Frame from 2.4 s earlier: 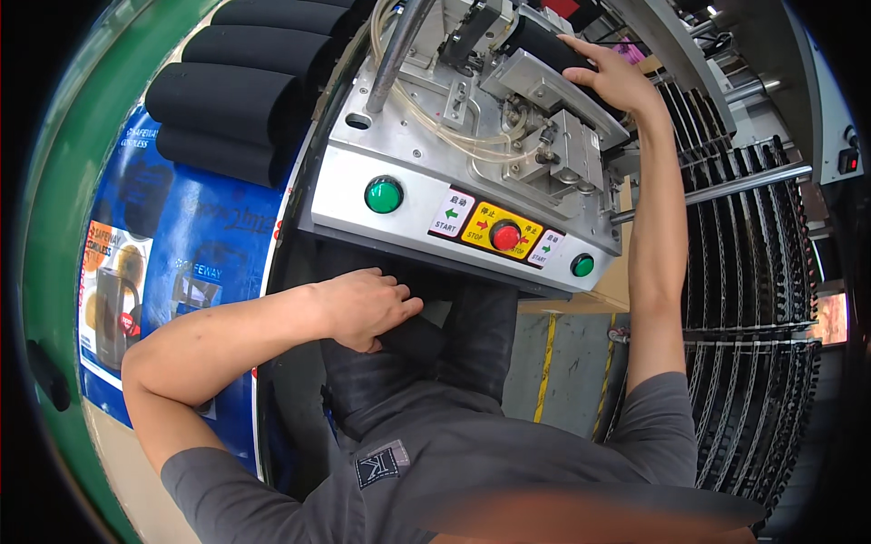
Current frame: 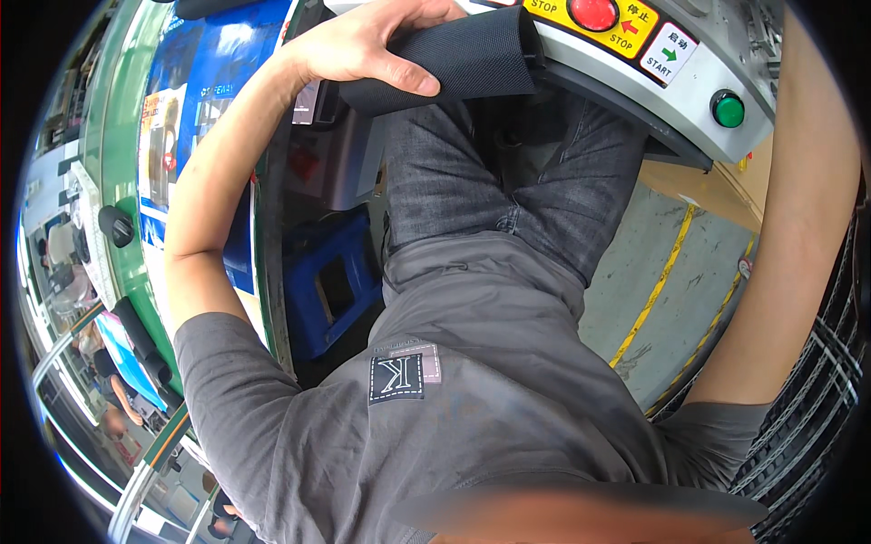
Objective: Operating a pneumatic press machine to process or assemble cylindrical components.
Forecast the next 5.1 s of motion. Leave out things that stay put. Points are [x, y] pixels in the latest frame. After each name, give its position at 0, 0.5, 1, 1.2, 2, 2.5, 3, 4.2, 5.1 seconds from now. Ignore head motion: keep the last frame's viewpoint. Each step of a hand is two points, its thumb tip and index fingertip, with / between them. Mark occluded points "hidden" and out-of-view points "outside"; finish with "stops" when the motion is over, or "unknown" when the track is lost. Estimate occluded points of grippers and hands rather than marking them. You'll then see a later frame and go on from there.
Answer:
black fabric-covered cylindrical sleeve: [446, 61] [449, 57] [457, 111] [464, 140] [476, 132] [469, 112] [471, 84] [399, 35] [405, 34]
left hand: [444, 93]/[481, 48] [446, 93]/[481, 48] [410, 147]/[448, 95] [414, 159]/[465, 113] [428, 148]/[470, 101] [423, 134]/[466, 85] [419, 127]/[467, 63] [368, 57]/outside [371, 64]/outside

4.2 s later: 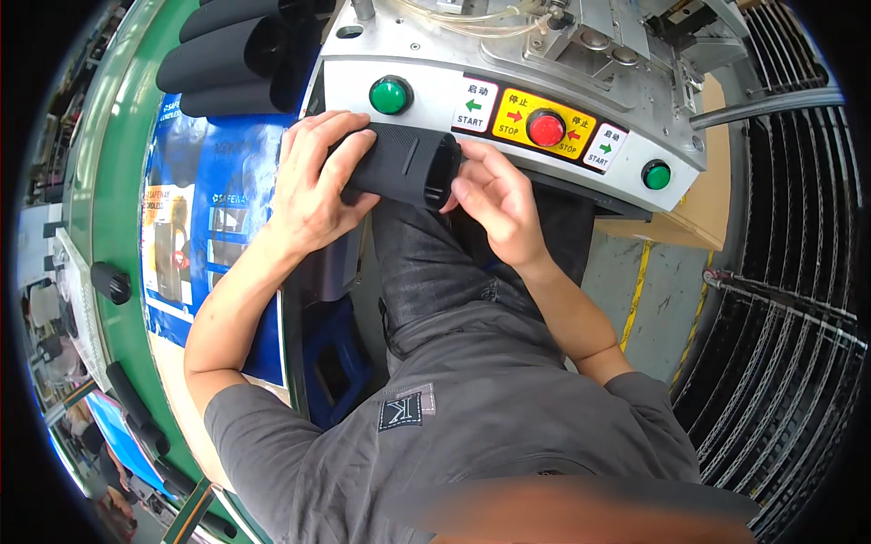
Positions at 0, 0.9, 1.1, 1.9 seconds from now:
right hand: [459, 188]/[446, 154] [443, 160]/[435, 136] [446, 151]/[436, 123] [459, 169]/[442, 158]

